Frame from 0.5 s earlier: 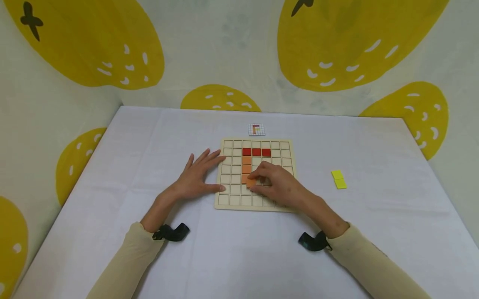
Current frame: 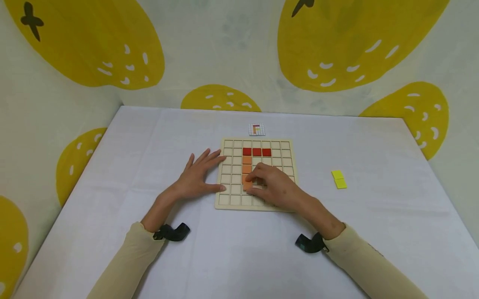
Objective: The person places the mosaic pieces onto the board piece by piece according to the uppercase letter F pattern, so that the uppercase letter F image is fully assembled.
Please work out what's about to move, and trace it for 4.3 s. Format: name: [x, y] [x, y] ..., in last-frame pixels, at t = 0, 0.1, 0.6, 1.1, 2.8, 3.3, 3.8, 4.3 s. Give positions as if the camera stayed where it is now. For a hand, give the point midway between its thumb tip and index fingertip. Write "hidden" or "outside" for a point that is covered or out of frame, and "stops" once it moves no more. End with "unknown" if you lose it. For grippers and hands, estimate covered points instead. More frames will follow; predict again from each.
right hand: [251, 189] [250, 190] [250, 192] [250, 193] [295, 173] [307, 173] [320, 171] [333, 170]

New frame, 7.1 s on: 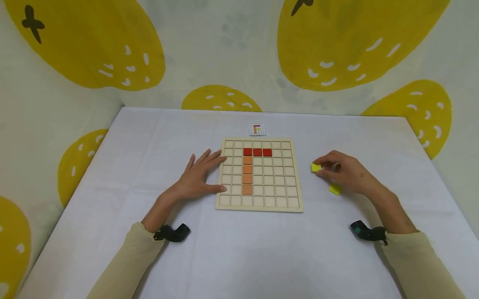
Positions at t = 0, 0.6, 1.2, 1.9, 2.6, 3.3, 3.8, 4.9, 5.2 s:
yellow square tile: [316, 168] [301, 163] [289, 162] [278, 164] [265, 168] [258, 169] stops
right hand: [322, 170] [307, 165] [294, 163] [283, 165] [269, 170] [262, 172] [262, 172] [286, 168] [293, 167]

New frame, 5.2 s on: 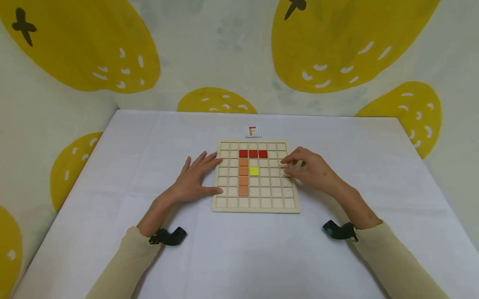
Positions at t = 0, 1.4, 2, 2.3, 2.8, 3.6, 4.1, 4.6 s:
yellow square tile: [330, 190] [330, 190] [330, 190] [330, 190] [325, 185] [315, 174] [302, 170] [290, 168]
right hand: [288, 169] [321, 179] [328, 186] [331, 190] [331, 187] [320, 177] [307, 173] [295, 170]

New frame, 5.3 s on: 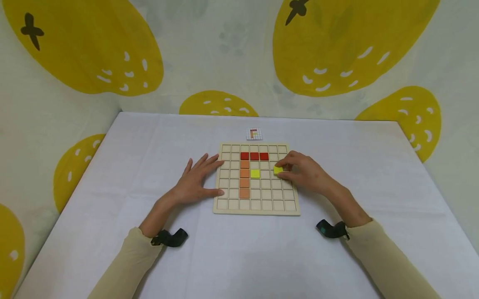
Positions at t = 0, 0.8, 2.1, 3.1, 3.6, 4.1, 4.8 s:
yellow square tile: [278, 170] [269, 172] [266, 173] stops
right hand: [282, 173] [272, 175] [270, 176] [282, 164] [298, 150] [300, 143] unknown

